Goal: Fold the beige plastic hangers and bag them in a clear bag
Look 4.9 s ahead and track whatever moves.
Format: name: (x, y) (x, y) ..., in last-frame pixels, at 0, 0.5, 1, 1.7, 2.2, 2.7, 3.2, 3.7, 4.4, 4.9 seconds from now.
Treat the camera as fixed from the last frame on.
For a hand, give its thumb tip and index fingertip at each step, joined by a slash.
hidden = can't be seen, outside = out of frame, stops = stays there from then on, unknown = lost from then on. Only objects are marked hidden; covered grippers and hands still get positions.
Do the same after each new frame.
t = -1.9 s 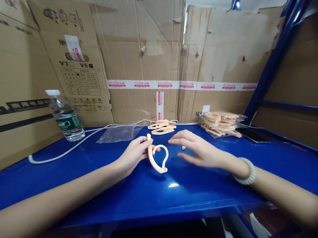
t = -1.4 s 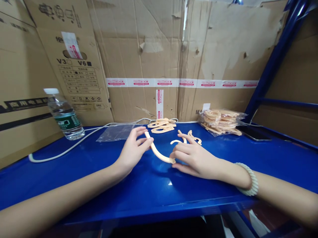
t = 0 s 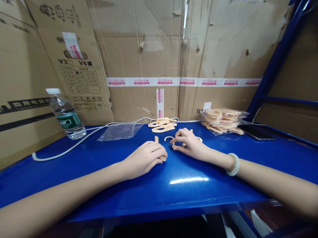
beige hanger arm: (158, 145) (157, 143) (154, 140) stops
beige folding hanger: (164, 120) (164, 120) (164, 120) (164, 120) (164, 120) (162, 120) (163, 121) (167, 115) (161, 133) (166, 146)
left hand: (164, 159)/(166, 160) (160, 153)/(162, 156) (157, 151)/(162, 151) (156, 151)/(162, 151) (151, 135)/(156, 132) (154, 144)/(159, 140) (154, 147)/(158, 144) (154, 144)/(158, 141) (164, 142)/(164, 142) (164, 140)/(171, 151)
right hand: (173, 148)/(171, 144) (175, 147)/(170, 146) (191, 135)/(187, 132) (193, 140)/(187, 139) (185, 129)/(181, 126) (164, 122)/(163, 120) (163, 121)/(164, 120) (175, 117)/(172, 118) (173, 145)/(166, 144) (172, 145)/(173, 142)

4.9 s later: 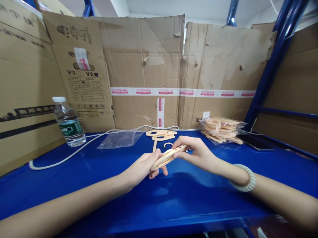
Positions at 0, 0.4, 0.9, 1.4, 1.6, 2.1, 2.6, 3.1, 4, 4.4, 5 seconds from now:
beige folding hanger: (168, 157) (169, 160) (157, 157) (160, 155) (162, 159) (155, 172) (155, 182) (155, 187) (153, 174) (156, 170) (156, 163)
small beige hanger tip: hidden hidden hidden (171, 134) (180, 131) (186, 142) (188, 152) (191, 171) (190, 141) stops
left hand: (166, 150)/(172, 161) (167, 161)/(172, 161) (154, 144)/(157, 147) (156, 143)/(155, 151) (161, 151)/(162, 158) (168, 156)/(166, 161) (167, 163)/(170, 169) (166, 165)/(160, 179) (166, 152)/(168, 159) (163, 157)/(167, 152) (163, 164)/(163, 156)
right hand: (173, 155)/(174, 152) (173, 161)/(168, 150) (173, 157)/(170, 153) (177, 143)/(182, 147) (178, 145)/(184, 145) (173, 158)/(179, 153) (171, 162)/(170, 158) (175, 167)/(174, 171) (194, 148)/(187, 141) (175, 169)/(168, 157) (165, 182)/(163, 179)

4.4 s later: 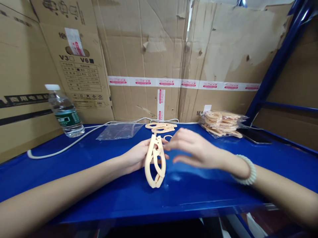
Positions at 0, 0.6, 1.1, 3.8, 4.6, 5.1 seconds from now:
beige folding hanger: (155, 161) (156, 153) (156, 150) (154, 153) (154, 150) (160, 145)
beige hanger arm: hidden (162, 144) (175, 138) (180, 137) stops
beige hanger hook: hidden hidden hidden (166, 153) (165, 150) (171, 163)
left hand: (162, 148)/(166, 144) (163, 155)/(163, 147) (160, 142)/(159, 145) (159, 146)/(158, 149) (159, 147)/(159, 146) (163, 146)/(166, 145)
right hand: (174, 160)/(167, 148) (164, 172)/(162, 170) (166, 159)/(167, 159) unknown

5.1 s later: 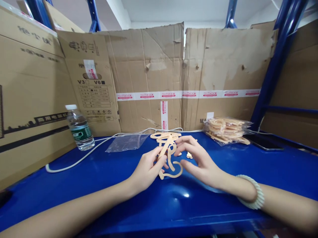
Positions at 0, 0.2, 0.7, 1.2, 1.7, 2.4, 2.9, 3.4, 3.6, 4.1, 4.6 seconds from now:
beige folding hanger: (166, 155) (168, 153) (167, 162) (166, 168) (160, 172) (161, 171) (162, 164) (166, 161) (167, 166) (158, 168) (154, 156)
small beige hanger tip: hidden hidden (198, 174) (197, 179) (179, 165) (195, 145) hidden hidden hidden hidden hidden
beige hanger hook: (178, 173) (176, 170) (165, 180) (162, 183) (161, 187) (173, 170) (175, 162) (180, 152) (179, 153) (179, 158) (178, 164)
left hand: (169, 156)/(172, 154) (168, 157)/(172, 155) (164, 160)/(170, 152) (168, 165)/(166, 166) (167, 161)/(164, 166) (164, 155)/(165, 154) (164, 152)/(164, 150) (167, 158)/(169, 143) (172, 171)/(171, 170) (168, 177)/(163, 182) (163, 167)/(164, 172)
right hand: (181, 161)/(175, 159) (180, 155)/(175, 151) (175, 157)/(180, 166) (173, 165)/(174, 175) (173, 166)/(177, 175) (198, 142)/(192, 146) (181, 176)/(172, 161) (177, 171)/(176, 169) (176, 173)/(176, 170) (174, 183)/(179, 179) (174, 171)/(174, 169)

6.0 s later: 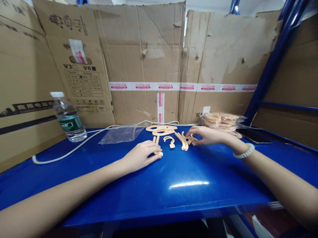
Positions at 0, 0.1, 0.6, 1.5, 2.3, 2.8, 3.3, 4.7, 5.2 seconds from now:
beige folding hanger: (157, 128) (157, 128) (157, 128) (159, 126) (164, 120) (173, 145) (167, 142) (162, 170) (162, 171)
small beige hanger tip: hidden hidden hidden hidden hidden hidden hidden (194, 151) (200, 160)
left hand: (162, 156)/(164, 153) (162, 155)/(163, 152) (160, 152)/(162, 149) (155, 130)/(155, 126) (159, 123)/(163, 117) (171, 148)/(173, 141) (163, 137)/(163, 136) (173, 154)/(166, 166) (176, 154)/(169, 165)
right hand: (192, 144)/(186, 139) (194, 145)/(186, 140) (196, 144)/(190, 141) (190, 132)/(187, 133) (190, 126)/(188, 124) (174, 143)/(182, 143) (179, 136)/(185, 140) (183, 150)/(175, 156) (183, 156)/(177, 159)

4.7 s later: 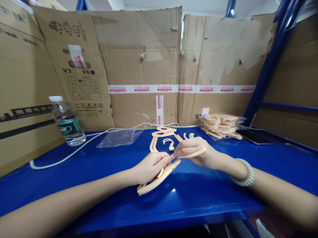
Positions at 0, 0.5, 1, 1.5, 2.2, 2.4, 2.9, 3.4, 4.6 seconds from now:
beige folding hanger: (160, 175) (159, 176) (159, 178) (158, 169) (162, 164) (162, 161) (160, 154) (159, 151) (158, 156)
small beige hanger tip: (192, 154) (198, 164) (203, 170) (194, 137) (191, 138) (191, 138) (191, 138) hidden hidden
beige hanger arm: hidden hidden hidden hidden hidden hidden (177, 143) (184, 140) (180, 143)
left hand: (172, 158)/(165, 170) (174, 158)/(168, 169) (175, 159)/(168, 173) (172, 152)/(175, 156) (164, 146)/(171, 146) (165, 146)/(168, 149) (165, 144)/(163, 152) (163, 143)/(164, 153) (157, 146)/(159, 155)
right hand: (181, 154)/(173, 159) (182, 160)/(176, 163) (182, 162)/(178, 162) (196, 138)/(192, 129) (170, 187)/(169, 185) (170, 178)/(168, 177) (171, 163)/(167, 162) (175, 157)/(169, 158) (181, 148)/(177, 150)

